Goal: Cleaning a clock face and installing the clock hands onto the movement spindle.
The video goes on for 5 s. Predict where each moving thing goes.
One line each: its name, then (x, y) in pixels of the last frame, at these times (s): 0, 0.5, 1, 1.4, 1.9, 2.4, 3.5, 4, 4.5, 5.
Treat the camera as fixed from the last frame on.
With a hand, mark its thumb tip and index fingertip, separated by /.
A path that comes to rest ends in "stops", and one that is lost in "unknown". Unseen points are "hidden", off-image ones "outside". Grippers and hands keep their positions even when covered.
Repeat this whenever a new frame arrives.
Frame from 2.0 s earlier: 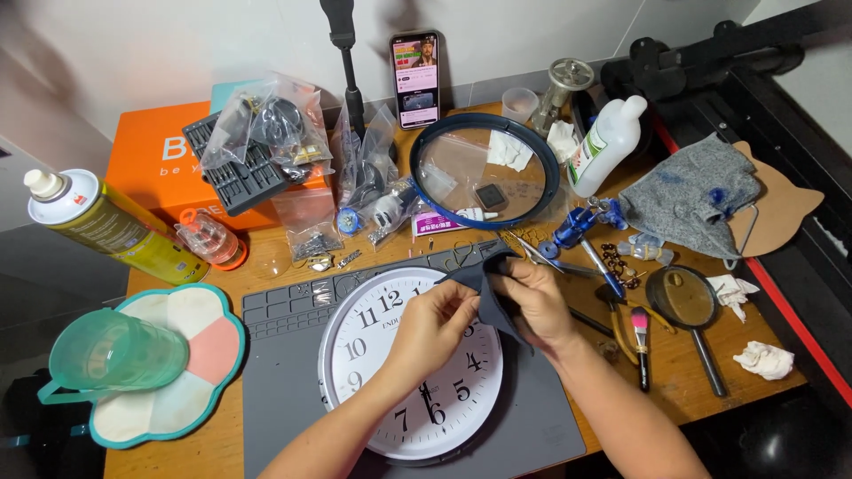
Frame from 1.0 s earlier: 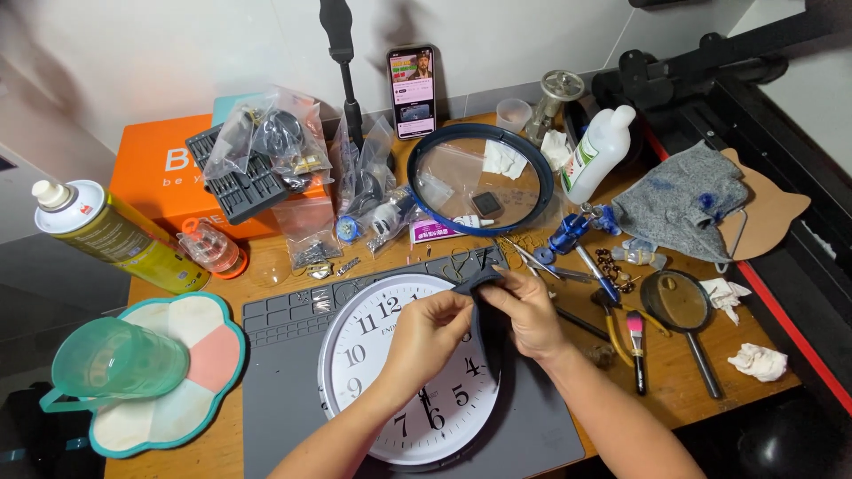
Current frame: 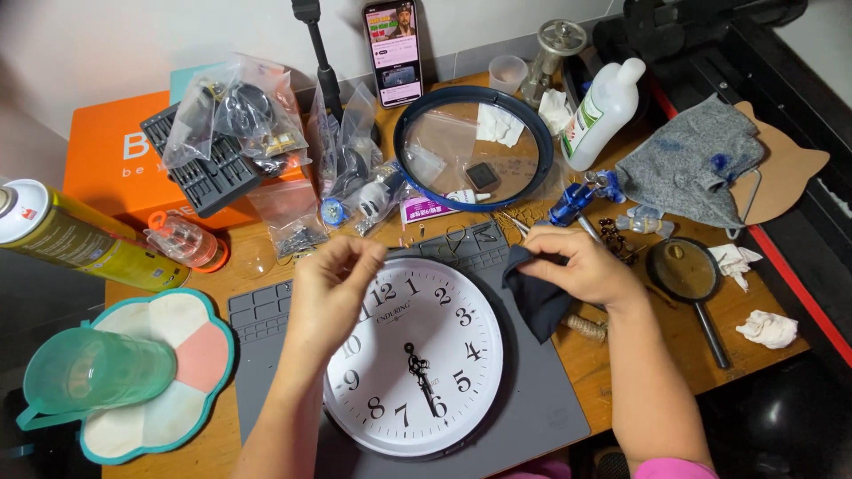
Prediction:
dark navy cleaning cloth: (535, 295) (516, 232) stops
thin black clock second hand: (405, 247) (523, 256) (520, 257) (512, 262) (508, 254) (514, 262) (462, 281) (412, 354) (410, 341) (438, 329)
left hand: (382, 250)/(385, 255) (466, 283)/(466, 281) (469, 291)/(466, 302) (454, 294)/(451, 305) (468, 292)/(465, 303) (462, 299)/(459, 308) (444, 290)/(446, 294) (378, 327)/(379, 338) (317, 324)/(305, 309) (327, 333)/(329, 323)
right hand: (515, 262)/(517, 269) (505, 264)/(501, 261) (508, 263)/(510, 274) (556, 246)/(556, 250) (494, 265)/(494, 270) (555, 240)/(553, 242) (475, 283)/(468, 282) (420, 358)/(413, 340) (414, 342)/(402, 338) (443, 329)/(430, 315)

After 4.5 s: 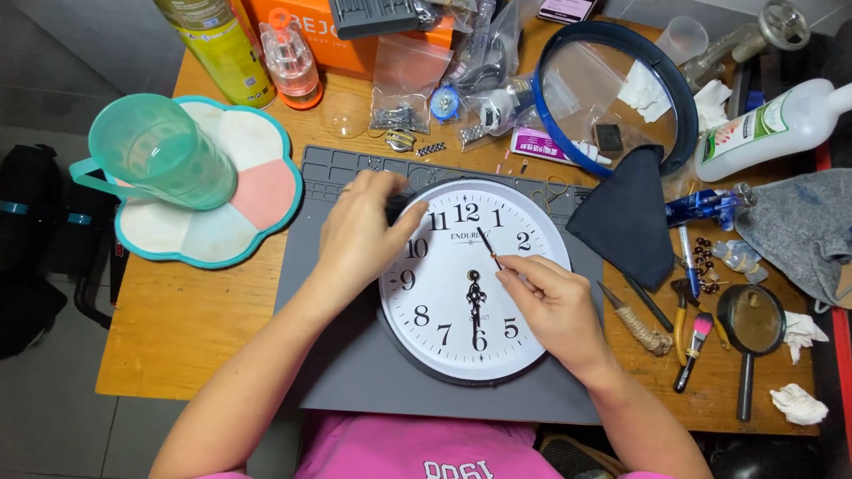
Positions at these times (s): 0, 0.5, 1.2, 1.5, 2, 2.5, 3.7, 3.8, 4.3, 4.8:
thin black clock second hand: (503, 269) (520, 267) (499, 276) (501, 271) (502, 273) (493, 270) (500, 284) stops
left hand: (418, 209)/(405, 188) (415, 224)/(410, 214) (409, 216)/(406, 203) (461, 231)/(460, 213) (478, 233)/(477, 250) stops
right hand: (506, 272)/(495, 262) (528, 272)/(518, 252) (509, 277)/(499, 262) (516, 277)/(505, 262) (508, 283)/(502, 260) (503, 283)/(494, 266) (502, 259)/(500, 258) stops

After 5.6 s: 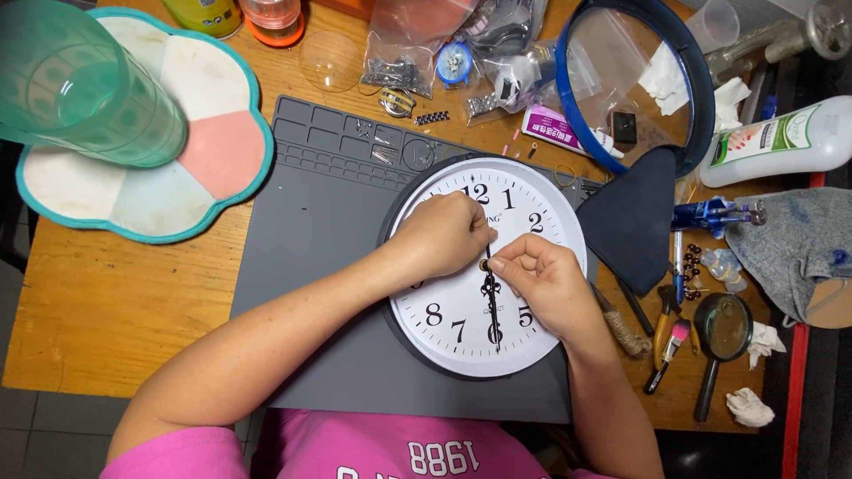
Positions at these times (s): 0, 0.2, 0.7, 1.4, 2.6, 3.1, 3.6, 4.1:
thin black clock second hand: (493, 294) (492, 295) (491, 223) stops
round white-faced wall clock: (485, 266) (485, 266) (483, 267) (505, 263) (468, 192) stops
left hand: (481, 229)/(477, 246) (484, 228)/(476, 247) (428, 199)/(427, 173) (500, 319)/(493, 291) (513, 290)/(449, 182) (516, 297)/(453, 185) (519, 293)/(458, 186) (495, 289)/(461, 182)
right hand: (495, 263)/(493, 262) (495, 265)/(491, 264) (595, 252)/(594, 243) (583, 263)/(583, 249) (505, 275)/(524, 241) (504, 273)/(526, 238) (506, 264)/(524, 237) (553, 245)/(533, 243)

